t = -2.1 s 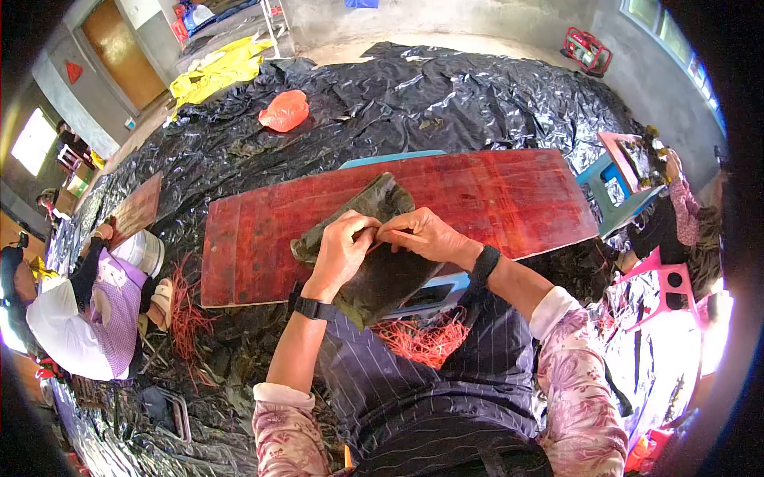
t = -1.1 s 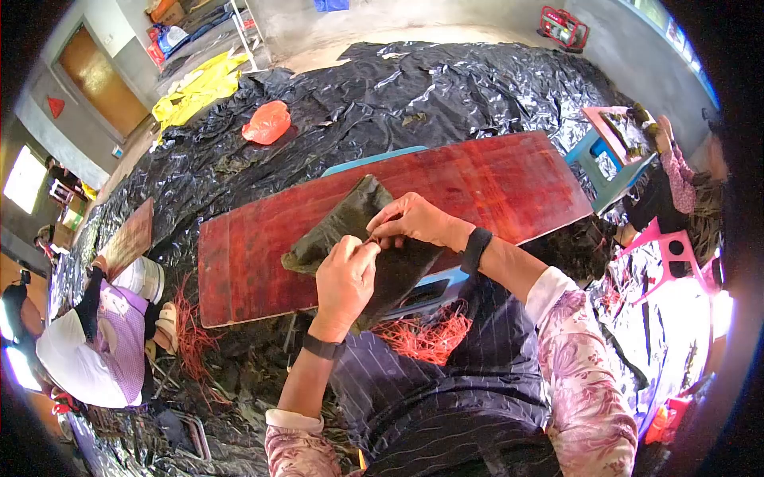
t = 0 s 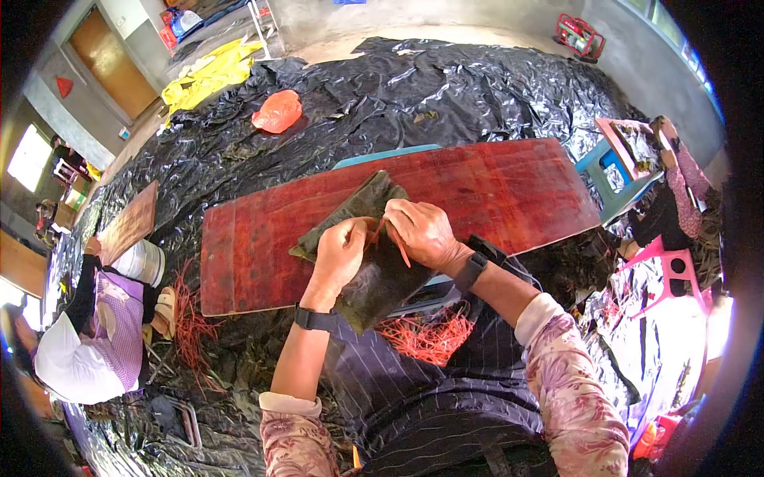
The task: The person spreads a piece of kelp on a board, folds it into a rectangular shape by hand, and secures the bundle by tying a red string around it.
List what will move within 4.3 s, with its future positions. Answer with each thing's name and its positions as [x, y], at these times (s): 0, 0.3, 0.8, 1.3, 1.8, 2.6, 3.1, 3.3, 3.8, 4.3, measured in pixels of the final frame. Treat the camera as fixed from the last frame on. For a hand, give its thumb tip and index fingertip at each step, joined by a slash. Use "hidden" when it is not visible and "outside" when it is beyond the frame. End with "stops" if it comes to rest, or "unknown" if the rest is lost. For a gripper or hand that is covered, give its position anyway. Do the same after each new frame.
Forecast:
left hand: [363, 224]/[371, 227] [372, 237]/[367, 232] [366, 232]/[368, 233] [366, 226]/[374, 229] [372, 222]/[369, 221] [367, 225]/[361, 222] [383, 225]/[382, 217] [381, 228]/[378, 220] [380, 242]/[379, 239] [377, 243]/[372, 226]
right hand: [393, 229]/[393, 217] [393, 229]/[393, 217] [392, 234]/[390, 224] [391, 234]/[392, 224] [394, 242]/[386, 227] [385, 228]/[384, 231] [386, 238]/[384, 242] [385, 233]/[381, 238] [388, 230]/[385, 229] [391, 234]/[383, 228]

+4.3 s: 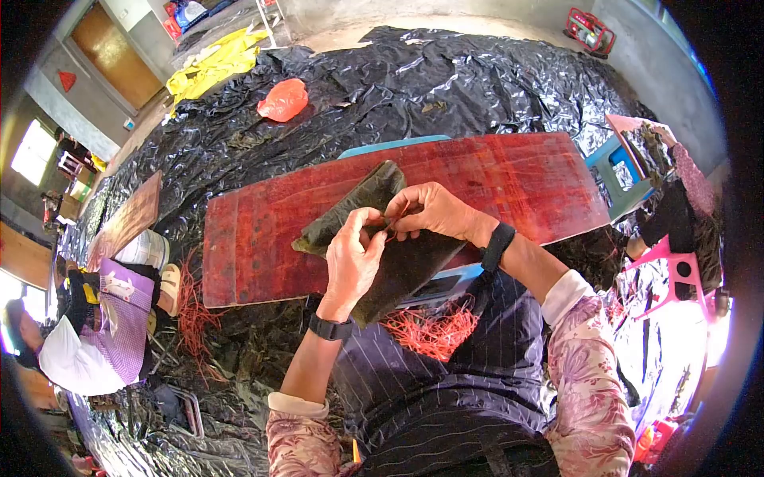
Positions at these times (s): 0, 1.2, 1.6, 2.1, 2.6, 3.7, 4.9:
red tying string: [392, 223] [398, 239] [388, 224] [388, 223] [398, 222] stops
left hand: [381, 236]/[376, 218] [383, 227]/[372, 211] [378, 223]/[381, 223] [380, 226]/[376, 227] [370, 232]/[369, 224] [372, 250]/[351, 218] [342, 268]/[310, 230]
right hand: [396, 227]/[388, 221] [391, 223]/[388, 217] [391, 224]/[390, 221] [395, 218]/[393, 218] [415, 196]/[416, 188] [421, 248]/[424, 207] [416, 261]/[419, 213]

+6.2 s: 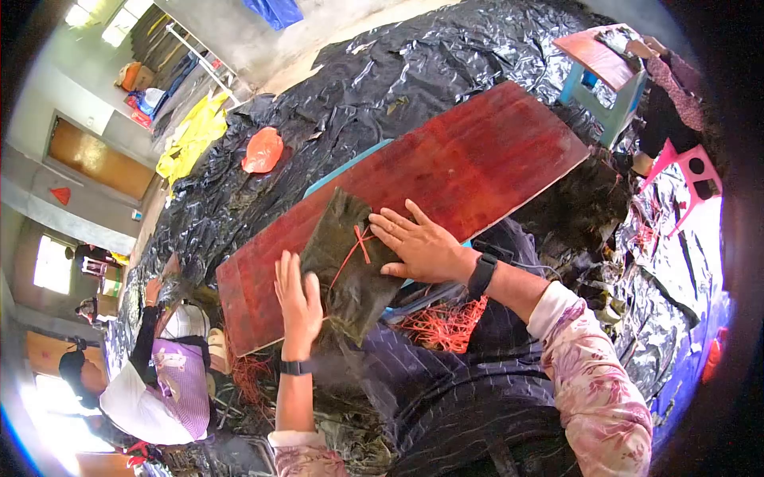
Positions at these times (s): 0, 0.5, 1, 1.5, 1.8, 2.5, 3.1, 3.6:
folded dark green kelp: [349, 262] [363, 263] [338, 256] [321, 266] [319, 270] [314, 273] [309, 277] [308, 279]
red tying string: [359, 242] [357, 241] [333, 239] [321, 262] [320, 265] [315, 271] [305, 282] [305, 283]
left hand: [313, 277]/[295, 256] [333, 248]/[322, 238] [297, 251]/[286, 234] [334, 305]/[336, 287] [336, 311]/[333, 284] [352, 312]/[352, 291] [354, 323]/[351, 304] [322, 329]/[307, 313]
right hand: [383, 272]/[374, 226] [438, 281]/[431, 260] [443, 323]/[437, 312] [436, 337]/[429, 329] [427, 341]/[419, 330] [358, 303]/[348, 265] [337, 308]/[326, 267] [343, 309]/[325, 268]

